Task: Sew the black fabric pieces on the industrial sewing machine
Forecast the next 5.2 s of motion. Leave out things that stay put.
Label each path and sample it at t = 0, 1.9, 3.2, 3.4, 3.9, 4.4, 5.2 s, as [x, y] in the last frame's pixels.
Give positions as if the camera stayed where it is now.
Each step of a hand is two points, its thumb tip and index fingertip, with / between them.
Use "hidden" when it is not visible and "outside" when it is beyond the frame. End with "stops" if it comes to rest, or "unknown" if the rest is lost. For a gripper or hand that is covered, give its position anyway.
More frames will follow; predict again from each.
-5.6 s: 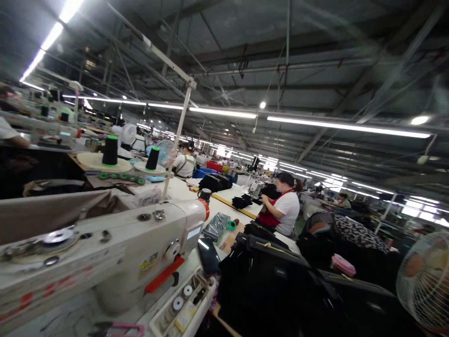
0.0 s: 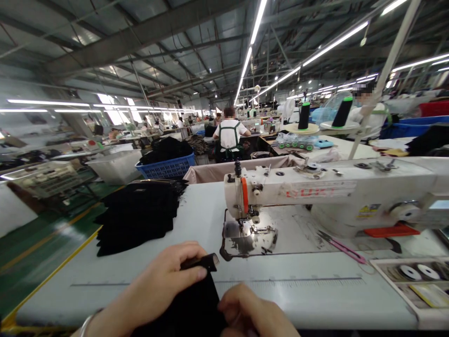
black fabric piece with zipper: [191, 307] [219, 246] [217, 245] [217, 245] [217, 244] [216, 243] [214, 241]
right hand: outside/[220, 315] [244, 251]/[236, 243] [246, 250]/[238, 246] [246, 251]/[238, 246] [245, 252]/[237, 245] [272, 238]/[263, 234] [250, 265]/[247, 265]

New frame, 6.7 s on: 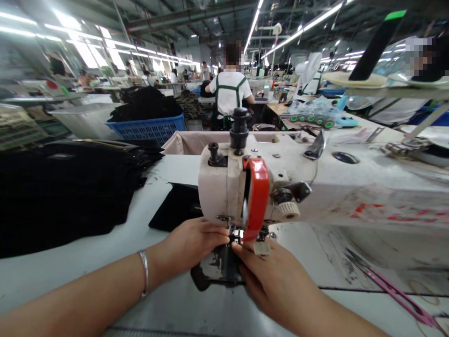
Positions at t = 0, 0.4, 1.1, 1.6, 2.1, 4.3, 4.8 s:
black fabric piece with zipper: [189, 212] [189, 208] [177, 255] [213, 279] [197, 304] [197, 316] [198, 280]
left hand: [222, 238]/[231, 243] [221, 229]/[229, 234] [216, 234]/[235, 231] [198, 278]/[227, 265] outside/[202, 332] unknown
right hand: [245, 266]/[231, 252] [247, 266]/[233, 254] [245, 267]/[232, 262] [254, 276]/[238, 277] outside outside unknown

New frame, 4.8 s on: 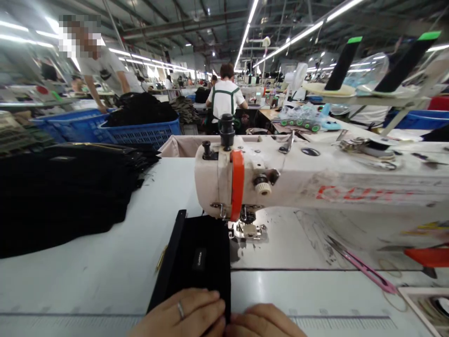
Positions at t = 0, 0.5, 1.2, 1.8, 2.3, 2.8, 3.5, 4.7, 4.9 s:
black fabric piece with zipper: [195, 267] [198, 236] [198, 203] [195, 201] [197, 279] [190, 263] [186, 264] [187, 225] [185, 226]
left hand: [216, 329]/[229, 323] [210, 282]/[228, 288] [218, 230]/[223, 233] [216, 222]/[224, 228] [213, 249]/[226, 246] [218, 275]/[228, 255] [220, 296]/[228, 278] [215, 245]/[224, 242] [223, 246]/[229, 247]

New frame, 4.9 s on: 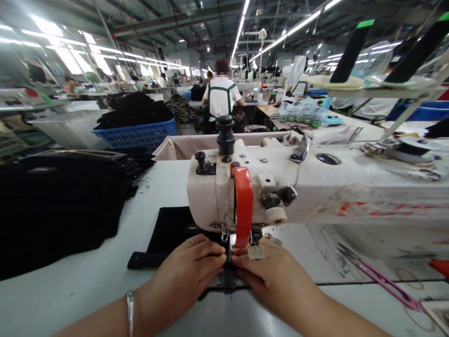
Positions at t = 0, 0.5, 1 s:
black fabric piece with zipper: [182, 242] [181, 237] [182, 231]
left hand: [226, 264]/[232, 263] [226, 255]/[232, 262] [223, 243]/[229, 248]
right hand: [241, 270]/[231, 267] [241, 261]/[228, 259] [242, 252]/[233, 255]

